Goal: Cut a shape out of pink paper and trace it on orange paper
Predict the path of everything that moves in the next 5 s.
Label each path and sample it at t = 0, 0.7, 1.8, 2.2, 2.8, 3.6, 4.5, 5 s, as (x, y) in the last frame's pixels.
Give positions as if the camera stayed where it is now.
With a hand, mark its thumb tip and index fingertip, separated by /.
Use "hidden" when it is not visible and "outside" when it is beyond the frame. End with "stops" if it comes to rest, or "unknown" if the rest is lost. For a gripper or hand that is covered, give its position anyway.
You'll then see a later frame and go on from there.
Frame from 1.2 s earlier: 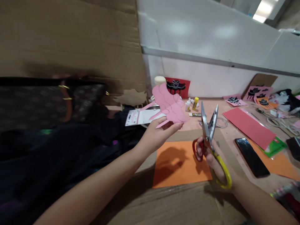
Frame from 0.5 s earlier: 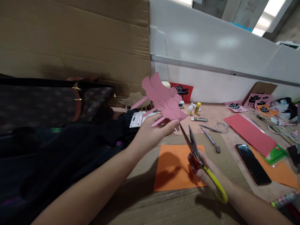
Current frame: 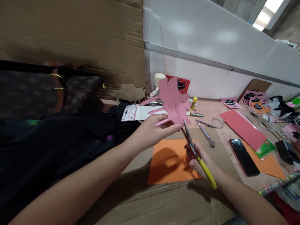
pink paper cutout with three prongs: (174, 102) (178, 107) (179, 112) (179, 108) (176, 111) (175, 112) (165, 63) (195, 103)
scissors with red and yellow handles: (194, 150) (195, 147) (192, 148) (193, 147) (195, 147) (195, 147) (281, 90) (251, 99)
left hand: (185, 125)/(179, 129) (187, 130)/(184, 133) (182, 134)/(181, 137) (187, 130)/(184, 133) (191, 131)/(191, 127) (191, 131)/(189, 133) (205, 93)/(199, 101) (217, 110)/(209, 115)
right hand: (187, 164)/(185, 151) (191, 161)/(186, 150) (189, 161)/(185, 151) (193, 160)/(185, 153) (195, 159)/(186, 150) (193, 160)/(186, 149) (253, 114)/(246, 95) (222, 105)/(230, 94)

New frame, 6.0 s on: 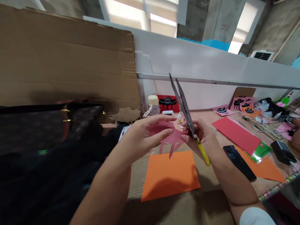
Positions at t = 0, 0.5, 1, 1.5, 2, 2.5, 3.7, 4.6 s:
pink paper cutout with three prongs: (171, 136) (172, 134) (172, 138) (175, 117) (159, 119) (163, 125) (168, 130) (169, 131)
scissors with red and yellow handles: (193, 130) (200, 125) (204, 122) (219, 117) (193, 148) (189, 156) (185, 158) (187, 159)
left hand: (173, 131)/(175, 120) (176, 128)/(176, 121) (175, 128)/(176, 116) (178, 124)/(173, 127) (156, 124)/(153, 129) (157, 127)/(156, 132) (164, 134)/(161, 140) (165, 135)/(160, 142)
right hand: (179, 136)/(180, 127) (183, 131)/(188, 122) (186, 130)/(192, 120) (197, 121)/(205, 116) (191, 163)/(187, 153) (186, 173)/(184, 160) (181, 174)/(182, 164) (182, 174)/(182, 165)

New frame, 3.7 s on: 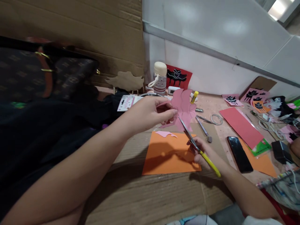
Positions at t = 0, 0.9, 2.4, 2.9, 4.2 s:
pink paper cutout with three prongs: (183, 109) (184, 111) (184, 111) (185, 109) (168, 83)
scissors with red and yellow handles: (194, 143) (195, 144) (194, 143) (196, 142) (197, 137)
left hand: (179, 113)/(173, 120) (180, 115)/(171, 121) (180, 115)/(171, 121) (180, 114)/(175, 120) (165, 90)/(158, 91)
right hand: (189, 160)/(188, 148) (189, 159)/(187, 149) (190, 158)/(188, 149) (192, 158)/(188, 149) (191, 146)/(192, 139)

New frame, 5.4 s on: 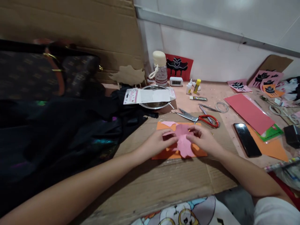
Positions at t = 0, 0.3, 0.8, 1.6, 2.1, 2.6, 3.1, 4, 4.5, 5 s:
pink paper cutout with three prongs: (184, 140) (184, 150) (176, 156) stops
scissors with red and yellow handles: (196, 119) (196, 119) (196, 119) (196, 119) (196, 119) (196, 119) (196, 119) (196, 120) (211, 118) hidden
pink paper scrap: (169, 124) (172, 124) (177, 127) (189, 135) (189, 134) (188, 137) (188, 138) (180, 129) (171, 118) (164, 112)
left hand: (179, 139)/(177, 141) (170, 131)/(171, 123) (171, 122)/(171, 124) (190, 139)/(186, 137) (188, 138)/(186, 137) (188, 138)/(187, 140) (187, 136)/(185, 140) (183, 124)/(180, 130) (174, 113)/(172, 118) (167, 105)/(166, 110)
right hand: (187, 136)/(185, 128) (184, 144)/(178, 141) (192, 133)/(189, 129) (189, 133)/(190, 136) (190, 133)/(187, 137) (190, 135)/(187, 139) (188, 137)/(186, 138) (202, 130)/(198, 119) (206, 123)/(200, 119) unknown

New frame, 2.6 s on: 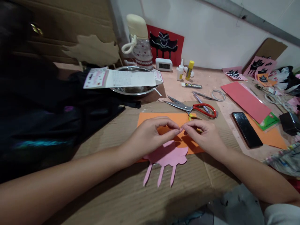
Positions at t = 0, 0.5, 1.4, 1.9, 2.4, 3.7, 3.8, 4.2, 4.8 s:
scissors with red and yellow handles: (189, 109) (189, 109) (190, 110) (209, 105) hidden (187, 133) stops
pink paper scrap: (181, 129) (181, 129) (169, 115) (152, 94) (139, 84) (160, 109) (161, 109) (162, 111) (162, 113)
left hand: (181, 130)/(180, 133) (179, 129)/(177, 133) (173, 110)/(168, 120) (156, 91)/(155, 101) (142, 75)/(144, 87) (167, 105)/(162, 114) (167, 106)/(163, 116) (168, 107)/(160, 118) (168, 108)/(160, 119)
right hand: (184, 127)/(180, 132) (180, 129)/(178, 131) (198, 121)/(193, 109) (203, 110)/(195, 107) unknown

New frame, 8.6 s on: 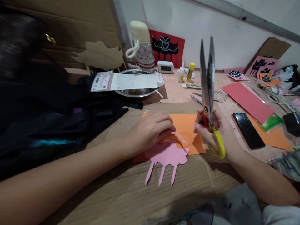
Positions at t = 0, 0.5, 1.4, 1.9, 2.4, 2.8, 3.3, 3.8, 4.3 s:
scissors with red and yellow handles: (209, 116) (216, 112) (200, 122) (195, 130) (195, 127) (191, 127) (189, 133) stops
pink paper scrap: (179, 136) (209, 193) hidden hidden hidden hidden hidden hidden hidden
tiny pink paper piece: (195, 130) (199, 125) (184, 134) (180, 137) (176, 130) (166, 123) (159, 120) stops
left hand: (172, 131)/(173, 135) (200, 183)/(197, 183) (183, 139)/(182, 137) (179, 136)/(177, 141) (178, 130)/(173, 136) (164, 123)/(160, 130) (159, 120)/(158, 126) stops
right hand: (193, 125)/(199, 114) (199, 120)/(205, 109) (181, 132)/(188, 120) (178, 137)/(184, 125) (182, 145)/(185, 129) (185, 148)/(185, 133) (186, 156)/(185, 137) (183, 156)/(184, 137) (183, 156)/(185, 137)

